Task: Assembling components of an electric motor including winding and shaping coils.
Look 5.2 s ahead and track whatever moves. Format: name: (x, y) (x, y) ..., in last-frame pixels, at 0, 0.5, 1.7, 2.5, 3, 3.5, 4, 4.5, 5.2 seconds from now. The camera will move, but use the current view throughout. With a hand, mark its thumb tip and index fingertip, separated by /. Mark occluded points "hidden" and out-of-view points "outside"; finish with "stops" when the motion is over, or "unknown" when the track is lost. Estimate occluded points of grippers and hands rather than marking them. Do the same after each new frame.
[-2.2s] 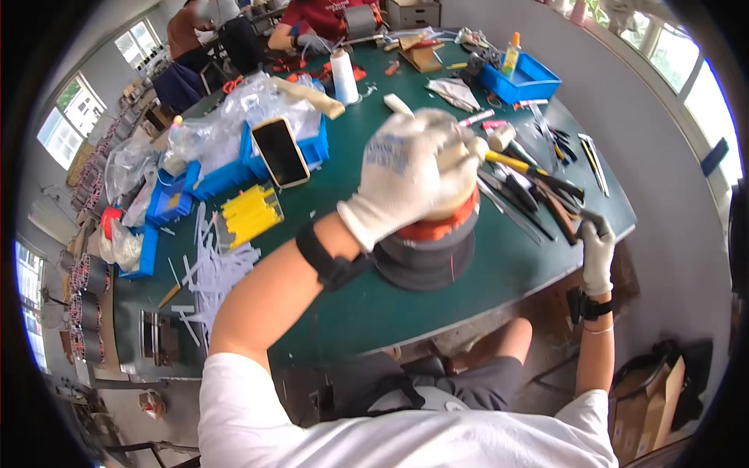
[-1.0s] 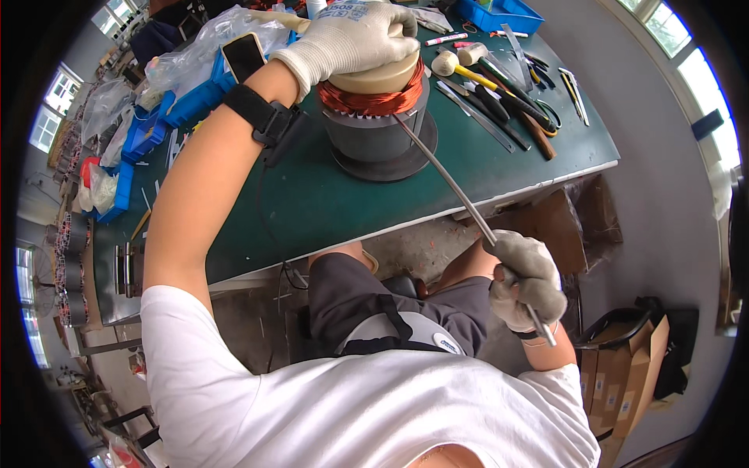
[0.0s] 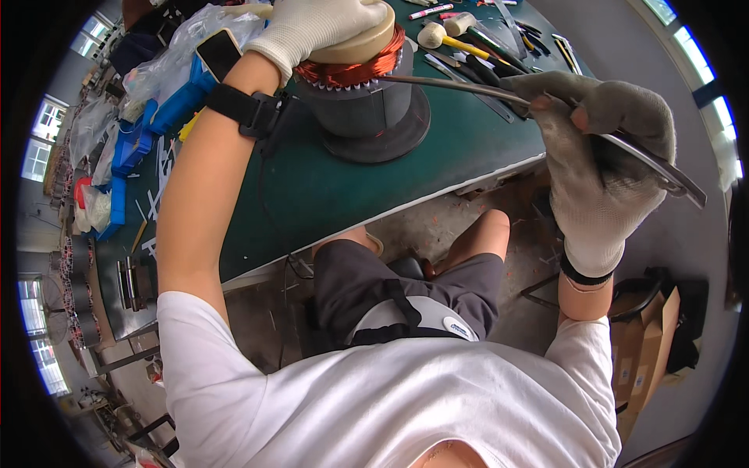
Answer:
motor stator with copper windings: (360, 94) (364, 90) (378, 90) (377, 92) (378, 90) (383, 99) (376, 103) stops
beige round coil-shaping plug: (357, 40) (369, 41) (385, 38) (387, 41) (385, 40) (394, 44) (386, 47) (392, 52) (382, 52)
long thin metal rod: (524, 103) (477, 169) (477, 190) (462, 193) (540, 116) (546, 187) (542, 154) (480, 204) (485, 201)
left hand: (384, 4)/outside (395, 2)/outside outside outside outside (414, 8)/outside (408, 2)/outside (420, 7)/outside (409, 7)/outside
right hand: (543, 103)/(582, 110) (492, 232)/(485, 210) (491, 276)/(510, 270) (471, 271)/(486, 266) (556, 127)/(562, 110) (566, 234)/(581, 221) (543, 177)/(557, 155) (482, 269)/(495, 255) (488, 262)/(499, 249)

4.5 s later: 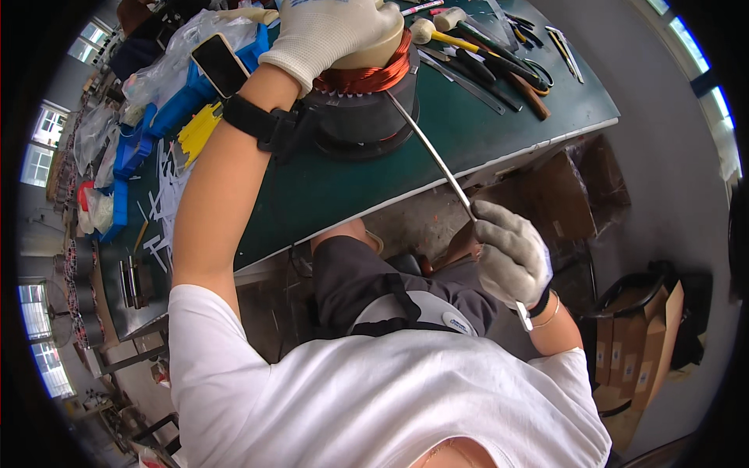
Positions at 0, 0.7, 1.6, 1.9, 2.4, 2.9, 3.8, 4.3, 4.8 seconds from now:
motor stator with copper windings: (363, 101) (358, 101) (357, 100) (349, 104) (357, 91) (380, 77) (357, 88) (367, 100) (358, 85)
beige round coil-shaping plug: (372, 50) (363, 51) (363, 48) (352, 50) (354, 27) (357, 31) (219, 119) (221, 141) (223, 160)
long thin metal rod: (459, 193) (461, 190) (467, 178) (501, 163) (473, 67) outside stops
left hand: (395, 4)/outside (385, 5)/outside (382, 5)/outside (361, 11)/outside (375, 35)/outside (380, 50)/outside (238, 132)/(219, 97) (270, 123)/(230, 77) (394, 88)/(362, 93)
right hand: (467, 260)/(477, 244) (472, 252)/(479, 237) (487, 233)/(488, 229) (529, 193)/(536, 171) (513, 103)/(504, 95) (485, 110)/(478, 102) (390, 52)/(392, 36) (425, 54)/(422, 51) (427, 135)/(427, 157)

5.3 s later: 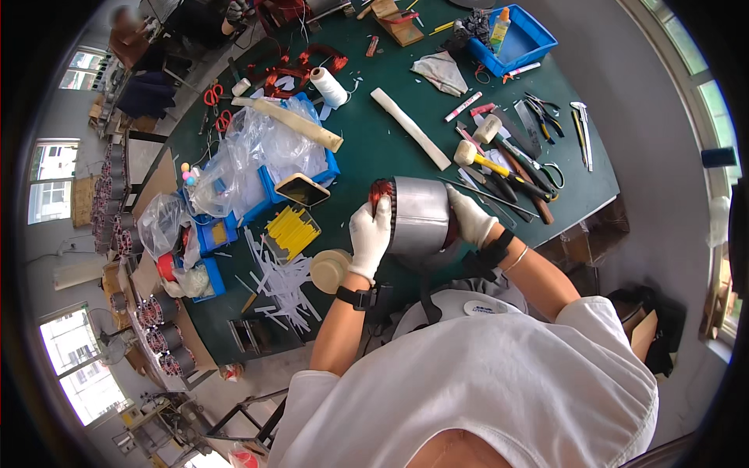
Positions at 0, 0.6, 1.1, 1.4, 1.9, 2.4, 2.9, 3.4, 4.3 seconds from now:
motor stator with copper windings: (414, 215) (423, 235) stops
left hand: (389, 199)/(384, 216) (392, 254)/(394, 215) (397, 258)/(395, 257) (259, 264)/(278, 273) (420, 260)/(417, 243) (343, 310)/(343, 320) (410, 242)/(401, 207) (259, 261)/(270, 256) (464, 291)/(463, 292)
right hand: (447, 184)/(431, 202) (414, 259)/(419, 253) (443, 238)/(431, 231) (424, 233)/(424, 225) (581, 196)/(558, 207) (428, 215)/(408, 204) (503, 146)/(495, 147) (439, 270)/(438, 236) (530, 182)/(528, 162)

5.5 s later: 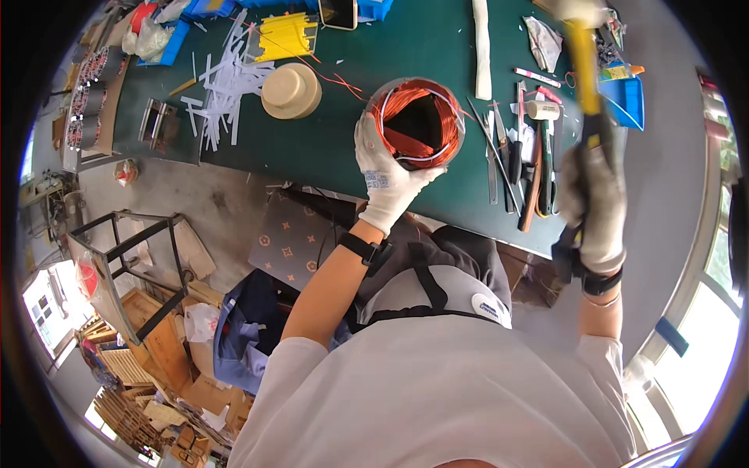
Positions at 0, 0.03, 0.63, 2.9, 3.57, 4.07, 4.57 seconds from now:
motor stator with copper windings: (414, 125) (415, 124) (421, 127) (409, 140) (420, 131) (420, 130) (403, 132)
yellow-handled mallet: (588, 88) (620, 86) (460, 179) (486, 119) (663, 98) (535, 123) (635, 95)
left hand: (438, 167)/(375, 111) (439, 165)/(374, 112) (452, 171)/(383, 119) (430, 184)/(358, 123) (440, 195)/(361, 137) (421, 181)/(355, 101) (359, 81)/(351, 73)
right hand: (577, 163)/(578, 123) (605, 140)/(607, 105) (479, 250)/(473, 202) (566, 166)/(560, 126) (599, 145)/(593, 129) (566, 200)/(553, 164) (626, 156)/(619, 127)

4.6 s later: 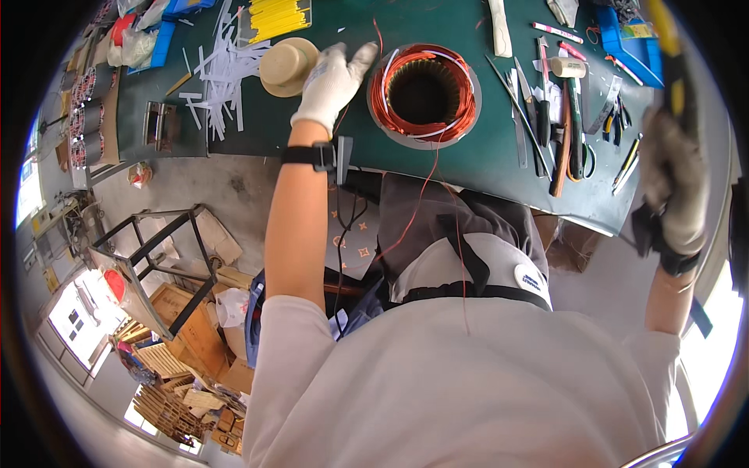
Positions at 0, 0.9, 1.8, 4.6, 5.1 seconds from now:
motor stator with copper windings: (424, 96) (432, 92) (430, 96) (417, 91) (411, 85)
yellow-handled mallet: (672, 58) (611, 56) (489, 149) (466, 172) (475, 153)
left hand: (367, 45)/(358, 38) (471, 139)/(377, 98) (443, 156)/(369, 73) (419, 141)/(374, 87) (438, 140)/(358, 86)
right hand: (671, 127)/(659, 92) (652, 148)/(631, 103) (571, 216)/(552, 168) (558, 217)/(522, 161) (594, 209)/(555, 164)

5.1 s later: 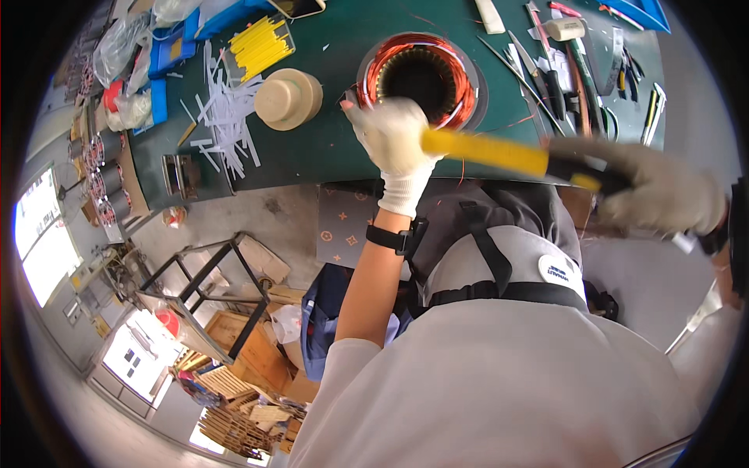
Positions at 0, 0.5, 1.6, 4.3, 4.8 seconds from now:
motor stator with copper windings: (419, 84) (447, 83) (452, 80) (446, 89) (460, 86)
yellow-handled mallet: (497, 153) (516, 57) hidden hidden hidden
left hand: (459, 136)/(365, 98) (470, 139)/(393, 86) (501, 146)/(400, 90) (491, 148)/(379, 106) (494, 136)/(392, 97)
right hand: (626, 204)/(582, 153) (678, 165)/(669, 131) unknown

